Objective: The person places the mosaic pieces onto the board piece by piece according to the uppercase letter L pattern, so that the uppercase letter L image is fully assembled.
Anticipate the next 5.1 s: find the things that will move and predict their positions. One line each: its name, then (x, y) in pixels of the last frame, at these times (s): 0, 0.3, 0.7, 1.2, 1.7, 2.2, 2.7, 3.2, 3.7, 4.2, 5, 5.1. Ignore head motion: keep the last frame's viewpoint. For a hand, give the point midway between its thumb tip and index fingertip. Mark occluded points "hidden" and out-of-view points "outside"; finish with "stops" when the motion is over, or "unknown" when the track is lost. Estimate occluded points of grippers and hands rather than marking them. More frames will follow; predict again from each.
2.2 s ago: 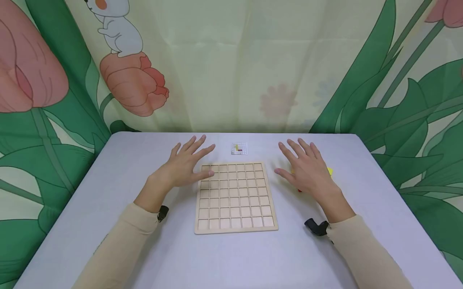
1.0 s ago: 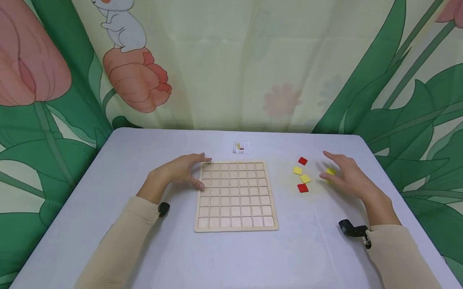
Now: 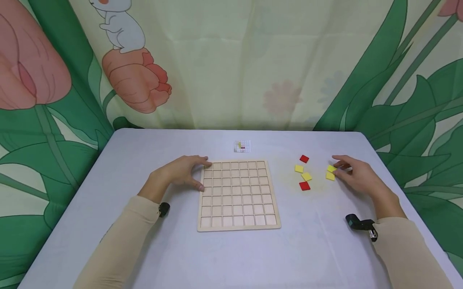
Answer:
yellow square mosaic tile: (331, 169) (331, 169) (329, 168) (331, 168) (334, 164) (322, 157) (305, 153) (288, 156) (266, 159) (253, 160) (232, 163) (230, 164)
right hand: (337, 165) (334, 167) (334, 168) (334, 168) (336, 164) (325, 154) (309, 154) (291, 156) (268, 159) (255, 159) (233, 161) (231, 163)

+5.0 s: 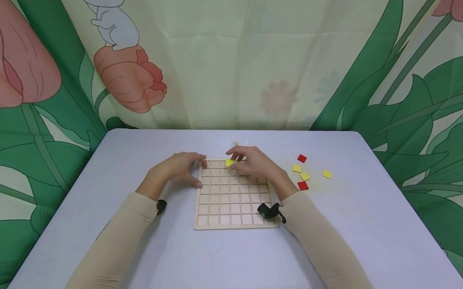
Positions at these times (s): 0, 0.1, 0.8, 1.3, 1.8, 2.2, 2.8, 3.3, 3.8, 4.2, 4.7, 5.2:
yellow square mosaic tile: (230, 163) (228, 164) (224, 169) stops
right hand: (231, 161) (229, 163) (225, 168) (223, 169) (241, 164) (257, 152) (274, 146) (293, 152) (307, 150) (321, 153) (328, 157) (329, 163)

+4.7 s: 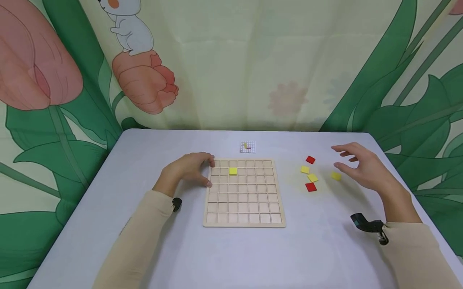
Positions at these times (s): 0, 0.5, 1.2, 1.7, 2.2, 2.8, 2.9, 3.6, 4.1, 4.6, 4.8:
yellow square mosaic tile: (336, 176) (336, 176) (336, 176) (337, 176) (333, 171) (327, 161) (324, 160) (306, 154) (289, 155) (271, 156) (265, 157)
right hand: (337, 158) (339, 164) (337, 171) (340, 172) (336, 169) (329, 159) (327, 157) (308, 154) (291, 154) (273, 155) (266, 156)

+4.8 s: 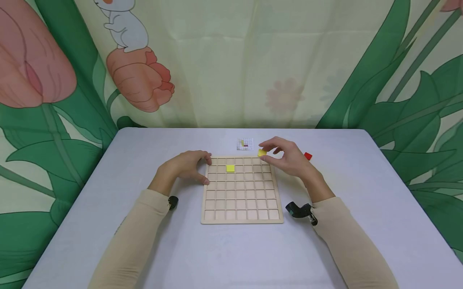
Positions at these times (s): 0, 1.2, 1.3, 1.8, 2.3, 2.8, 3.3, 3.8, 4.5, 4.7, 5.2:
yellow square mosaic tile: (262, 153) (233, 173) stops
right hand: (263, 153) (233, 172) (231, 173) (229, 174) (234, 173) (250, 174) (275, 167) (291, 164) (318, 160) (321, 163) (317, 170)

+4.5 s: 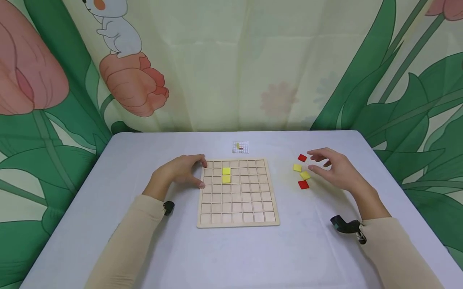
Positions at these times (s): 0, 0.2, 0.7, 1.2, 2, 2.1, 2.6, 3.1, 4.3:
yellow square mosaic tile: (305, 175) (305, 175) (305, 175) (304, 175) (308, 168) (308, 166) (298, 162) (285, 160) (253, 162)
right hand: (312, 161) (315, 164) (312, 171) (308, 177) (312, 172) (311, 170) (302, 167) (290, 164) (256, 165)

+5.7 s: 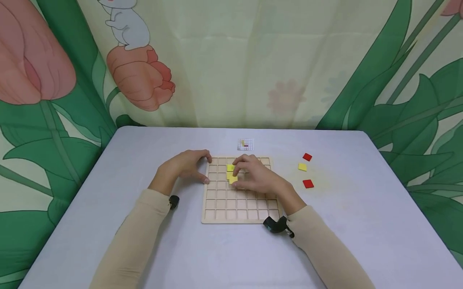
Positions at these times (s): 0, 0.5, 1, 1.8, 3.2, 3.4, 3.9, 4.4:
right hand: (236, 183) (233, 186) (232, 185) (239, 181) (291, 164) (295, 164) (308, 166) (308, 168)

